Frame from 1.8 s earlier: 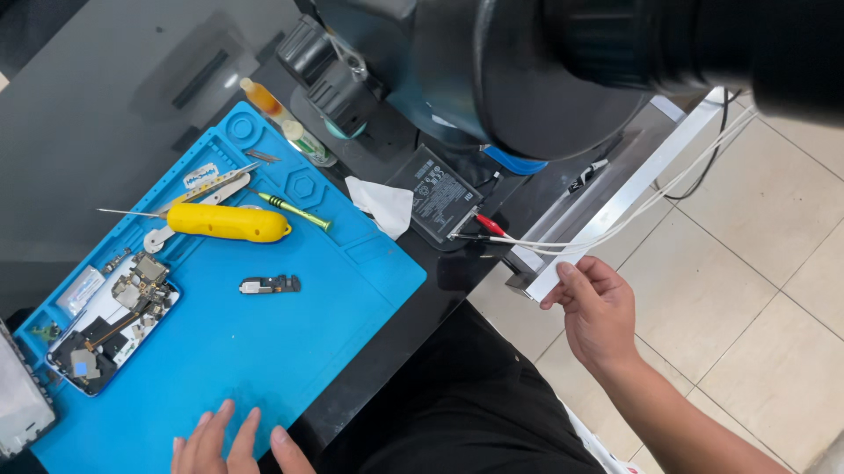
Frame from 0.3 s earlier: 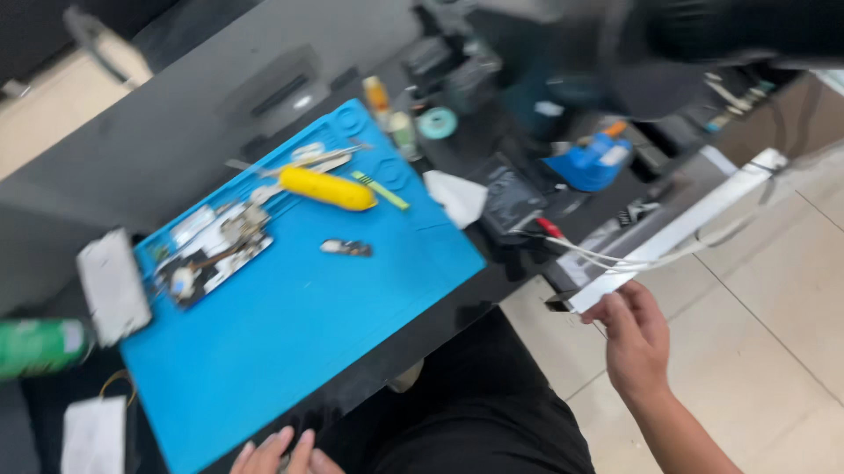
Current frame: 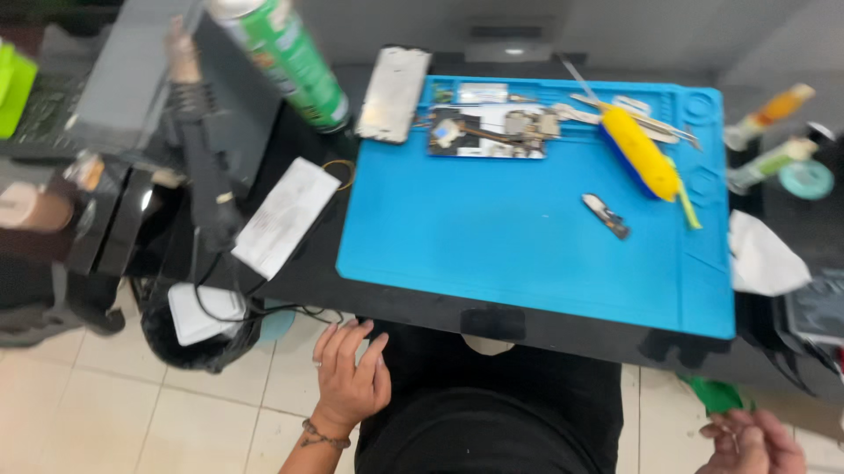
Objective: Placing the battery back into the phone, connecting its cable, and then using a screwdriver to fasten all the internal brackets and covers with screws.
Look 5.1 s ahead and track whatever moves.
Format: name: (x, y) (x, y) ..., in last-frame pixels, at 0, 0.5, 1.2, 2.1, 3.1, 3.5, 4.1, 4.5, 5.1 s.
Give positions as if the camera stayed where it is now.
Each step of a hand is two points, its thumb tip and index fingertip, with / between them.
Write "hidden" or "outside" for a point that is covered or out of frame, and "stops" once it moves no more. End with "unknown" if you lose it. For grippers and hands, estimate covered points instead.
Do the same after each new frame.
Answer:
white-fronted drawer with phone parts: hidden (231, 312) (249, 340) (256, 320) hidden hidden hidden hidden hidden
yellow and blue rotary tool: (638, 153) (638, 153) (638, 153) (638, 153) (638, 153) (638, 153) (582, 109) (523, 145) (529, 191)
left hand: (376, 363)/(388, 343) (308, 350)/(305, 325) (295, 399)/(297, 382) (304, 369)/(307, 352) (394, 273)/(376, 234) (389, 252)/(381, 228) (421, 81)/(406, 52) (512, 117)/(548, 101) (551, 180)/(556, 190)
right hand: (755, 438)/(761, 421) (401, 395)/(394, 385) (323, 408)/(314, 394) (356, 382)/(355, 369) (520, 283)/(528, 262) (562, 222)/(570, 198) (573, 142)/(594, 96) (520, 151)/(541, 123) (621, 93)/(615, 98)

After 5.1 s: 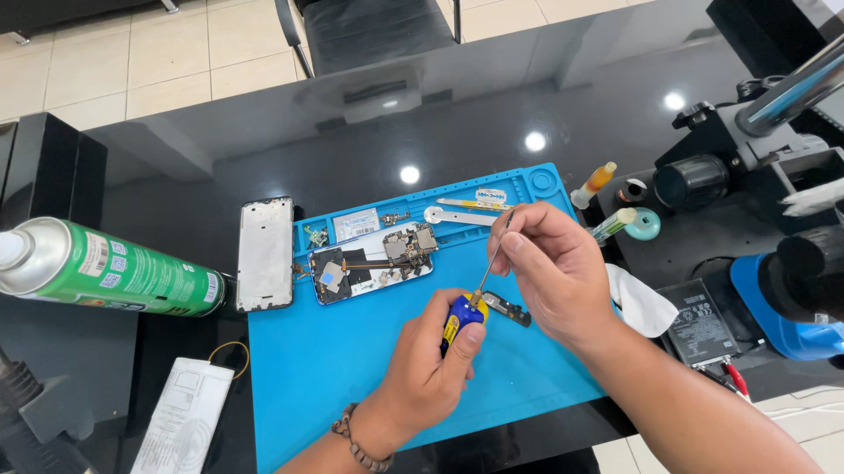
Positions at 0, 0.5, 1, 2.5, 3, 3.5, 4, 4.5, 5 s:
yellow and blue rotary tool: (462, 327) (481, 331) (482, 332) (428, 318) (465, 342) (465, 236) (476, 235) (492, 183) (481, 207)
left hand: (480, 333)/(486, 319) (498, 339)/(504, 329) (499, 341)/(506, 332) (427, 316)/(444, 296) (457, 376)/(460, 315) outside (425, 358)/(398, 334) (415, 272)/(415, 251) (406, 276)/(403, 271)
right hand: (511, 244)/(508, 248) (534, 233)/(527, 249) (534, 226)/(531, 246) (559, 403)/(596, 422) (507, 419)/(507, 312) (440, 265)/(450, 246) (456, 264)/(467, 232) (490, 216)/(505, 173) (489, 237)/(497, 203)

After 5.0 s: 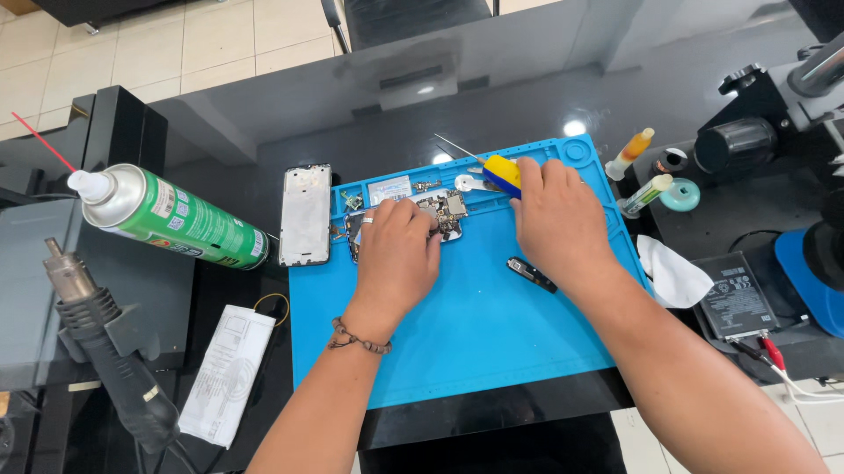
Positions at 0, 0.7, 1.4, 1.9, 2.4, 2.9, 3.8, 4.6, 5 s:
yellow and blue rotary tool: (512, 179) (517, 177) (522, 178) (527, 186) stops
small phone circuit board: hidden (481, 265) (493, 311) (489, 295) (489, 293) (487, 295) (461, 257) (455, 249) (465, 249)
left hand: (435, 242)/(432, 238) (470, 267)/(481, 270) (482, 313)/(479, 313) (462, 294)/(475, 295) (494, 325)/(473, 291) (485, 323)/(477, 299) (444, 262)/(452, 264) (454, 250)/(458, 244) (468, 255)/(467, 246)
right hand: (518, 207)/(527, 174) (508, 210)/(530, 171) (503, 195)/(534, 161) (488, 277)/(478, 278) (494, 274)/(496, 269) (495, 276)/(496, 269) (489, 257)/(493, 252) outside outside

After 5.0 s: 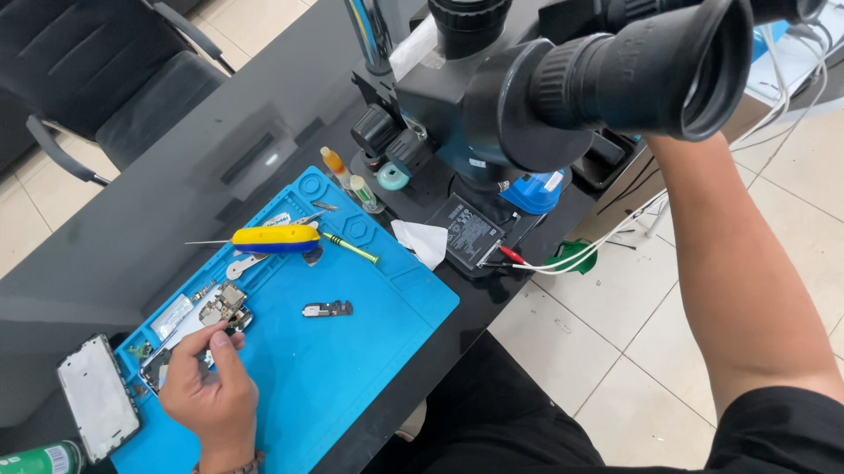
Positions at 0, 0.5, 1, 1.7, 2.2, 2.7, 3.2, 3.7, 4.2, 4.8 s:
small phone circuit board: (232, 329) (228, 324) (227, 331) (233, 324) (234, 331) (177, 346) (209, 375) (275, 388) (270, 388) (283, 400)
black circuit board holder with metal clamp: hidden hidden hidden hidden (741, 163) (364, 371) (299, 402) stops
left hand: (219, 339)/(223, 329) (216, 338)/(221, 327) (216, 340)/(222, 331) (217, 340)/(225, 331) (217, 342)/(227, 335) (158, 355)/(184, 347) (192, 374)/(211, 377) (258, 384)/(275, 388) (252, 394)/(270, 388) (295, 427)/(275, 404)
right hand: (654, 37)/(655, 53) (565, 123)/(558, 115) (580, 108)/(575, 81) (625, 89)/(630, 84) (733, 151)/(738, 157) (331, 394)/(338, 387) (275, 392)/(250, 382) (300, 402)/(281, 391) (297, 393)/(283, 390) (297, 414)/(303, 409)

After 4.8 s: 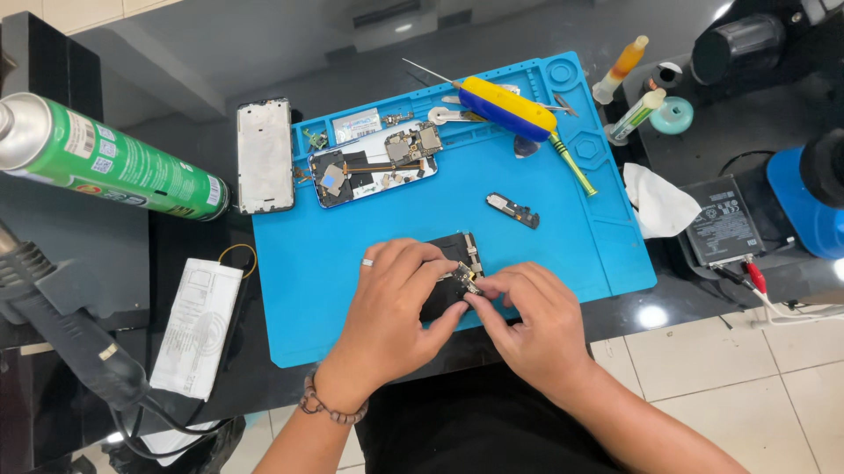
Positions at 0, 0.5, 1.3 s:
right hand: (470, 300)/(482, 299) (476, 305)/(472, 294) (485, 286)/(467, 244)

